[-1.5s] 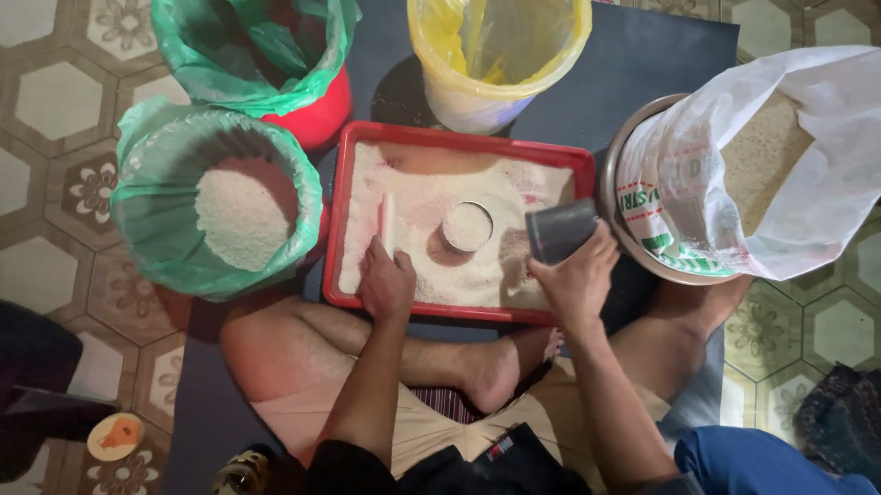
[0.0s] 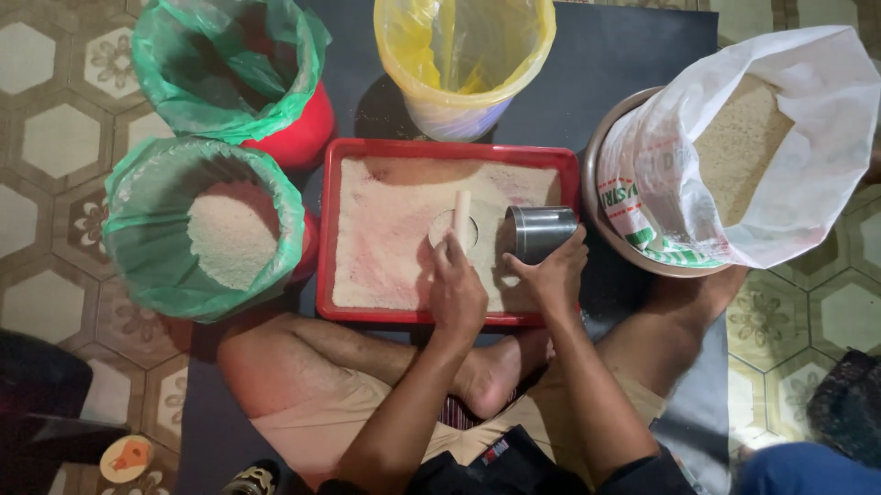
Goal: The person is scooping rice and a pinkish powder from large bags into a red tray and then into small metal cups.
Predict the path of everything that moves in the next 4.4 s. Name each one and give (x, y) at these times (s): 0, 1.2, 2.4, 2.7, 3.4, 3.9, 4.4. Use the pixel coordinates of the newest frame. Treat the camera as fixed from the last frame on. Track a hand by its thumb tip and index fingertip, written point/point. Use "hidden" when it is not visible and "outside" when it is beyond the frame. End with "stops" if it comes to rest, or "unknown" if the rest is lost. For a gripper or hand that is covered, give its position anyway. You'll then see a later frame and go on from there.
small metal cup: (452, 234) (445, 230) (206, 222) (201, 222) (196, 222) (188, 222) (187, 222)
white plastic tube: (460, 226) (467, 284) stops
left hand: (468, 264)/(450, 231) (464, 261)/(429, 201) (176, 216)/(134, 214) (172, 219)/(136, 212) (155, 232)/(147, 199) (134, 234)/(149, 202) (123, 236)/(151, 202)
right hand: (505, 260)/(581, 228) (514, 278)/(521, 218) (513, 267)/(521, 212) (509, 264)/(520, 211) (511, 264)/(520, 212) (506, 260)/(520, 211) (512, 266)/(520, 210)

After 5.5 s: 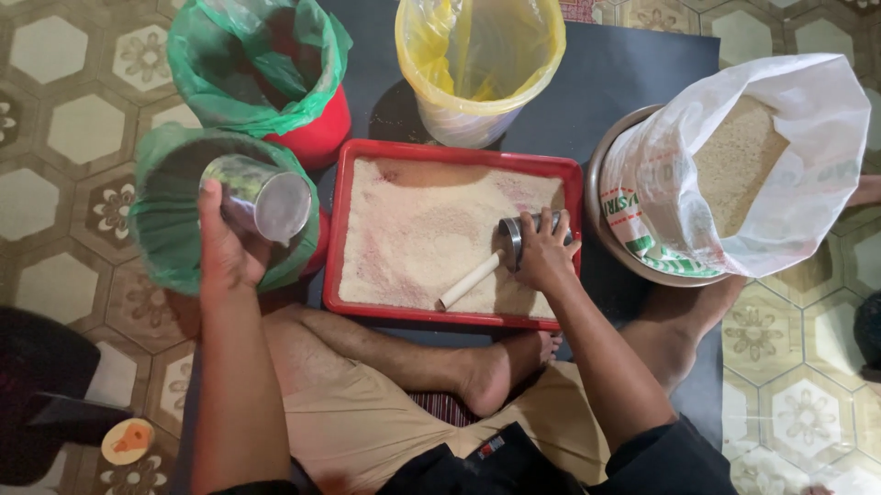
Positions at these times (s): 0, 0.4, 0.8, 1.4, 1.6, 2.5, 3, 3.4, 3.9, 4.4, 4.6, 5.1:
small metal cup: (256, 198) (229, 209) (221, 213) (389, 228) (406, 236) (460, 224) (392, 191) (429, 200) (447, 207) (469, 222) (476, 220) (477, 220)
large metal cup: (533, 241) (531, 240) (544, 233) (554, 204) (554, 198) (514, 223) (550, 197) (487, 204) (512, 213) (537, 197) (541, 192) (545, 194)
white plastic tube: (469, 281) (469, 281) (469, 281) (469, 281) (469, 281) (469, 281) (469, 281) (469, 281) (469, 281) (469, 281) (469, 281) (487, 267)
left hand: (201, 182)/(236, 177) (159, 186)/(214, 183) (192, 185)/(203, 201) (382, 225)/(357, 202) (408, 229)/(377, 219) (482, 227)/(435, 214) (421, 207)/(367, 180) (458, 222)/(412, 201) (457, 226)/(434, 211) (484, 249)/(482, 242) (492, 248)/(490, 232) (470, 274)/(469, 258)
right hand: (514, 277)/(525, 215) (501, 276)/(525, 216) (517, 255)/(574, 212) (519, 223)/(589, 196) (518, 220)/(588, 193) (502, 240)/(537, 207) (517, 218)/(586, 191) (463, 240)/(517, 189) (524, 220)/(526, 222) (543, 214)/(542, 207) (521, 210)/(564, 188) (511, 224)/(594, 180)

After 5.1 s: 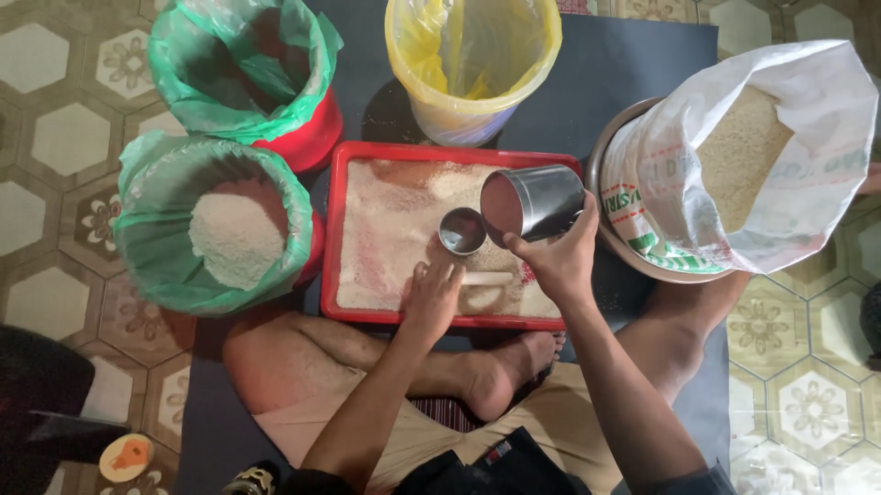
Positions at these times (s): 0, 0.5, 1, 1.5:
white plastic tube: (475, 278) (399, 264) (389, 252) (390, 249)
left hand: (459, 283)/(457, 266) (383, 275)/(382, 254) stops
right hand: (497, 236)/(583, 188) (499, 242)/(586, 184) (510, 240)/(589, 172) (507, 240)/(586, 165)

